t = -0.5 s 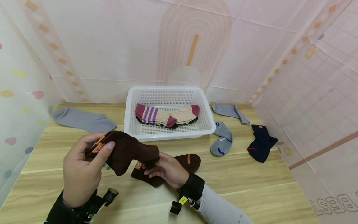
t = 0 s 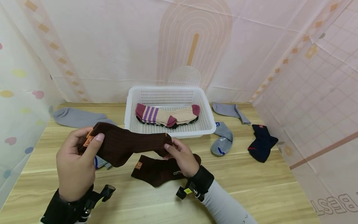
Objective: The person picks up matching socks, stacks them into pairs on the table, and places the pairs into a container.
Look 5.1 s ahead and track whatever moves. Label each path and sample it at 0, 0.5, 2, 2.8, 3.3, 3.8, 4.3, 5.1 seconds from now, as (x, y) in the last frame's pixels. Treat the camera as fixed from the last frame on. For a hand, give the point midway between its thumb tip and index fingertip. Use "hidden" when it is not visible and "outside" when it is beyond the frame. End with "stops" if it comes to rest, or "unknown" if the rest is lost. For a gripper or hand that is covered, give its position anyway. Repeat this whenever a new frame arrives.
brown sock with orange accents: (129, 143) (134, 141) (156, 152) (166, 168) stops
left hand: (93, 132) (93, 130) (120, 137) (136, 156) (136, 159) (135, 160) (135, 155) (148, 167)
right hand: (156, 144) (166, 136) (180, 134) (186, 151) (187, 154) (187, 153) (183, 152) (172, 165)

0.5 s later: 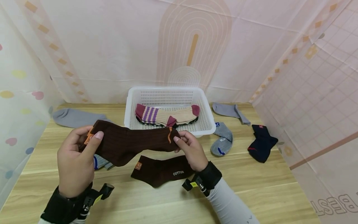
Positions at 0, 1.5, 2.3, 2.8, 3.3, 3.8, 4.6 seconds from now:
brown sock with orange accents: (133, 141) (156, 152) (165, 168) stops
left hand: (93, 130) (120, 137) (136, 156) (135, 160) (134, 160) (135, 155) (148, 168)
right hand: (166, 136) (179, 134) (186, 151) (187, 154) (187, 153) (183, 152) (172, 165)

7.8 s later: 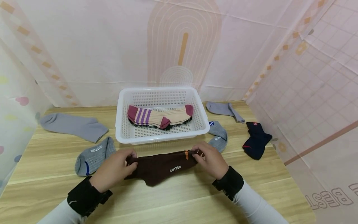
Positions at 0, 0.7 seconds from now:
brown sock with orange accents: (162, 166) (162, 147)
left hand: (130, 161) (127, 137)
right hand: (184, 153) (187, 134)

